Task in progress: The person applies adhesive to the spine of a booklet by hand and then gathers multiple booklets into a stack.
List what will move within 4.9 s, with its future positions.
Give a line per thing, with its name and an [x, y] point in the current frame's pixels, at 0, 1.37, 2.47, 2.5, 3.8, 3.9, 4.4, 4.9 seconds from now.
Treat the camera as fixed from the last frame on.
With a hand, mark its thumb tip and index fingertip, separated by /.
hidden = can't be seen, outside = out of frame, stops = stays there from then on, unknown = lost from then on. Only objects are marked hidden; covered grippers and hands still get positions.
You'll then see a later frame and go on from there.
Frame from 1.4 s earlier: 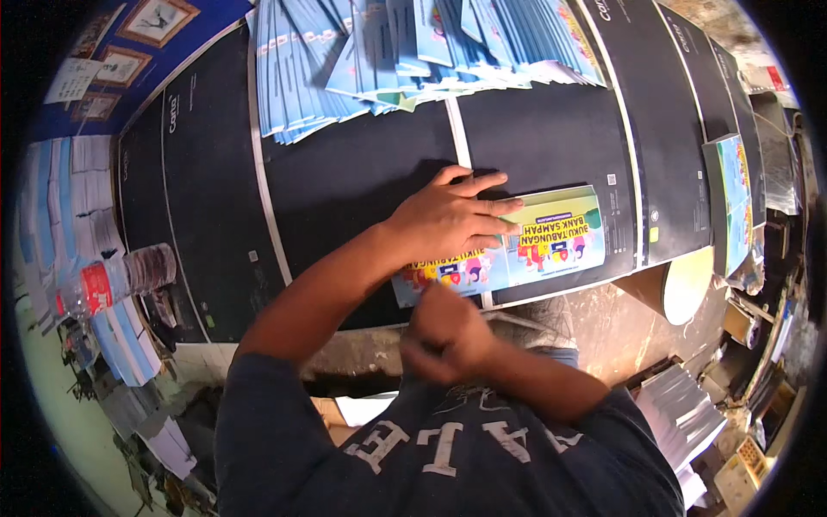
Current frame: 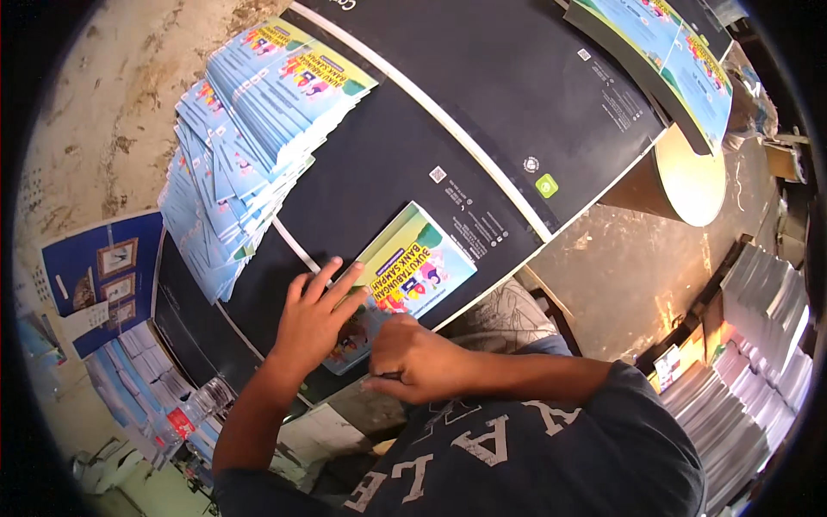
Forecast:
stack of colourful booklets: [388, 287] [386, 290] [382, 298] [382, 298] [378, 297] [378, 300] [376, 303] [367, 301]
brown cylindrical rubbing tool: [392, 349] [457, 297] [360, 364] [353, 367] [337, 380] [379, 368] [345, 387] [345, 383]
left hand: [343, 312]/[362, 291] [359, 333]/[372, 281] [374, 314]/[373, 273] [375, 315]/[373, 272] [370, 312]/[358, 272] [369, 315]/[357, 273] [368, 312]/[360, 275] [333, 340]/[317, 336]
right hand: [370, 389]/[393, 376] [469, 355]/[462, 347] [373, 392]/[379, 394] [373, 402]/[379, 404] [354, 421]/[363, 403] [386, 409]/[403, 393] [338, 403]/[361, 390] [338, 388]/[358, 385]

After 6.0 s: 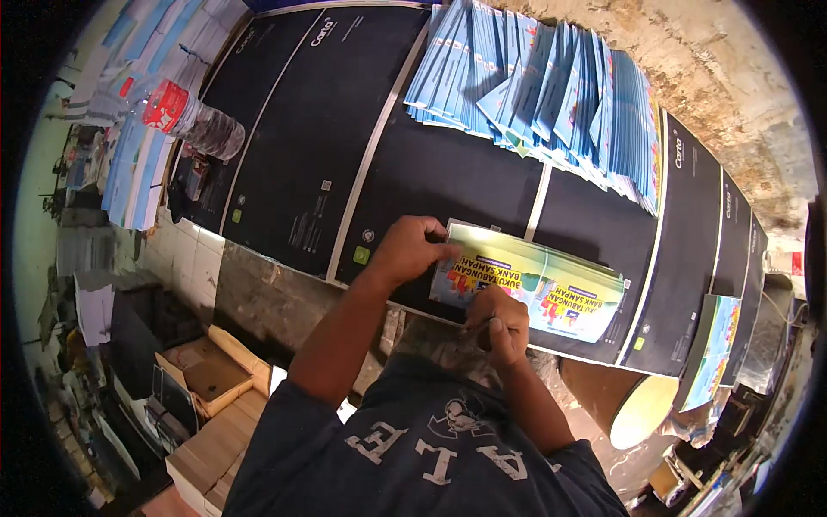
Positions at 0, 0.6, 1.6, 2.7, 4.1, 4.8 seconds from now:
brown cylindrical rubbing tool: [486, 328] [484, 329] [450, 307] [476, 312] [584, 332] [571, 329]
left hand: [455, 249]/[448, 247] [458, 275]/[452, 261] [454, 287]/[484, 273] [465, 274]/[480, 268] [511, 307]/[511, 244] [491, 256]/[500, 228]
right hand: [489, 319]/[475, 327] [484, 318]/[476, 326] [450, 358]/[444, 350] [466, 353]/[464, 340] [580, 360]/[565, 359] [574, 362]/[554, 361]

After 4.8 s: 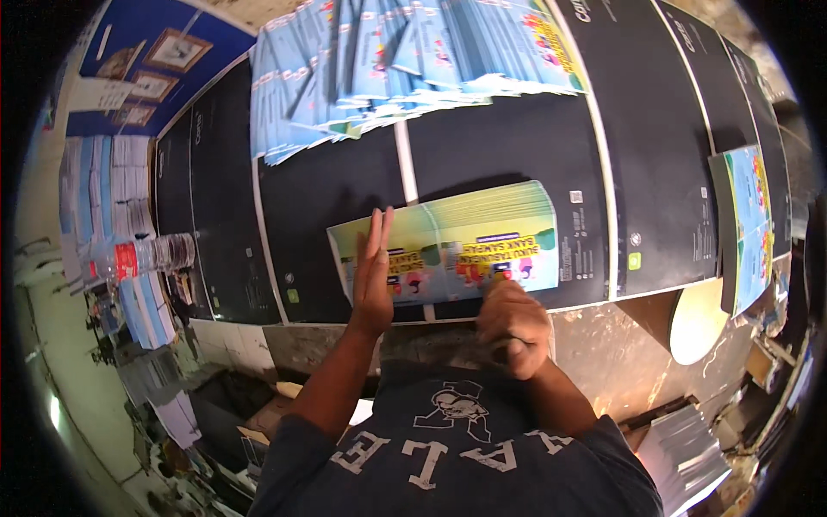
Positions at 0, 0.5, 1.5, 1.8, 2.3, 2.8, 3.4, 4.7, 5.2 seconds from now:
stack of colourful booklets: [442, 251] [432, 253] [440, 245] [441, 243] [447, 247] [443, 247] [451, 245] [379, 281] [401, 304]
brown cylindrical rubbing tool: [499, 295] [418, 304] [444, 312] [451, 308] [375, 327] [371, 325] [429, 290] [634, 192] [634, 192]
left hand: [381, 251]/[389, 213] [345, 268]/[345, 225] [364, 265]/[348, 260] [367, 256]/[351, 236] [385, 271]/[398, 238] [385, 270]/[398, 238] [371, 271]/[384, 234] [347, 311]/[363, 267] [374, 332]/[395, 295]
right hand: [509, 337]/[495, 337] [432, 361]/[430, 360] [443, 304]/[437, 312] [444, 300]/[442, 306] [377, 346]/[387, 345] [365, 341]/[371, 335] [450, 303]/[441, 299] outside outside

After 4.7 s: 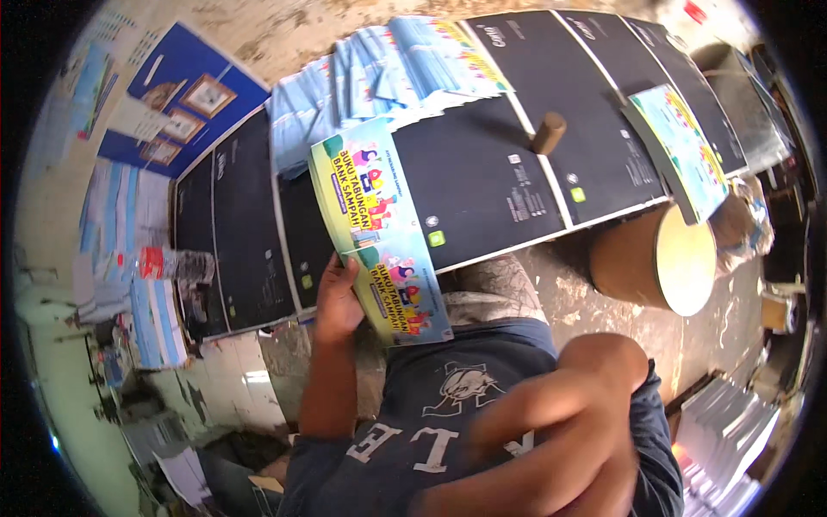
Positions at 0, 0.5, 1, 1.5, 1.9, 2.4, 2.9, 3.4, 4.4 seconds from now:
stack of colourful booklets: [379, 239] [397, 259] [465, 243] [465, 239] [444, 241] [390, 264] [384, 264] [394, 265] [326, 293]
fanned bunch of colourful booklets: hidden hidden hidden hidden hidden [491, 215] [458, 223] [445, 231] [403, 251]
left hand: [356, 259]/[366, 235] [378, 282]/[393, 259] [447, 255]/[443, 245] [405, 241]/[387, 235] [420, 244]/[441, 242] [378, 282]/[384, 261] [371, 281]/[378, 263] [386, 281]/[392, 262] [312, 311]/[320, 288]
right hand: outside outside [480, 250]/[483, 238] [481, 238]/[482, 231] [463, 239]/[466, 233] [500, 221]/[498, 201] [488, 231]/[489, 225] [438, 268]/[452, 254] [407, 267]/[438, 200]

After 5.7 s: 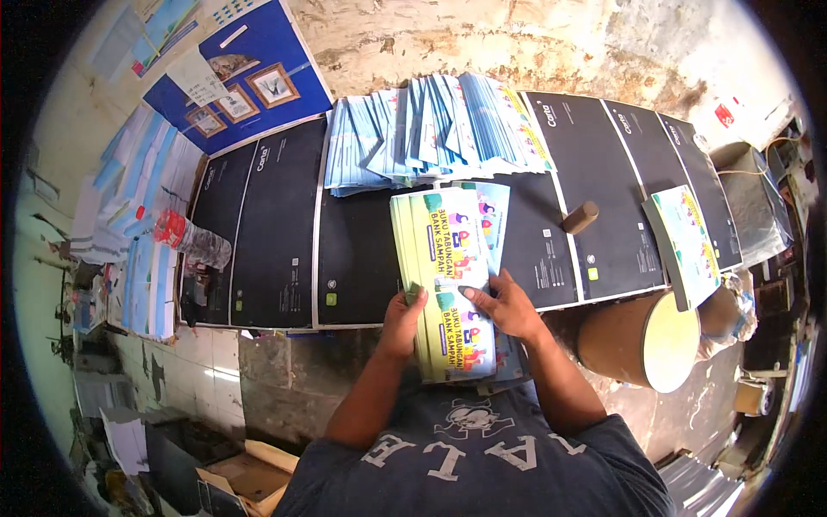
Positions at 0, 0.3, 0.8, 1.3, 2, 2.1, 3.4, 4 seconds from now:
fanned bunch of colourful booklets: [494, 252] [504, 259] [506, 263] [497, 283] [494, 266] stops
left hand: [427, 290]/[438, 284] [403, 284]/[432, 278] [442, 295]/[448, 295] [420, 294]/[429, 293] [427, 285]/[433, 282] [437, 286]/[441, 284] [428, 281]/[408, 251] [434, 278]/[403, 246]
right hand: [467, 294]/[471, 284] [460, 292]/[461, 283] [472, 293]/[472, 286] [503, 283]/[502, 275] [478, 283]/[484, 275] [476, 280]/[482, 275] [475, 284]/[476, 278] [489, 293]/[500, 248]

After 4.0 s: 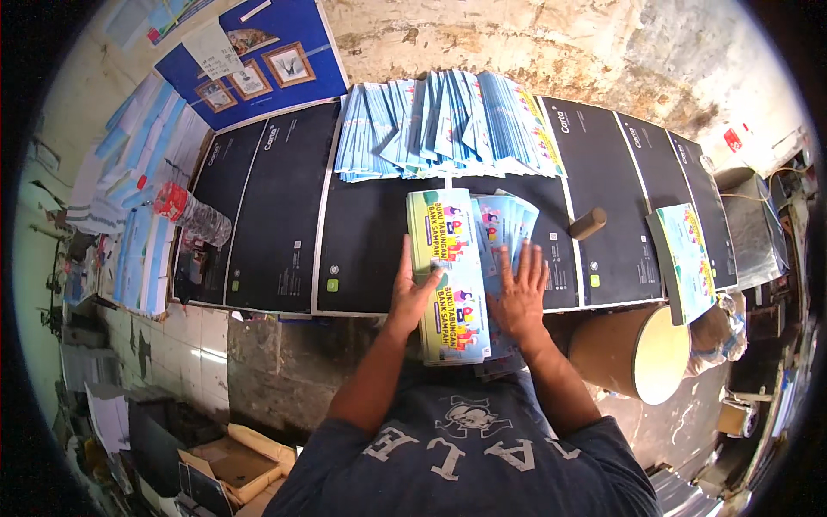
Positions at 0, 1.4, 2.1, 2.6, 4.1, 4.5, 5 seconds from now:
stack of colourful booklets: [447, 274] [454, 269] [401, 267] [394, 268] [395, 269] [442, 270] [434, 272]
fanned bunch of colourful booklets: [503, 269] [503, 269] [476, 265] [480, 267] [477, 267] [496, 258] [486, 264]
left hand: [441, 272]/[412, 236] [431, 267]/[434, 264] [387, 267]/[373, 230] [379, 267]/[366, 232] [377, 264]/[388, 267] [425, 267]/[426, 263] [427, 274]/[410, 239]
right hand: [494, 291]/[508, 248] [479, 269]/[487, 257] [481, 270]/[490, 260] [479, 276]/[488, 264] [473, 280]/[483, 269] [463, 286]/[486, 262] [474, 284]/[476, 272]

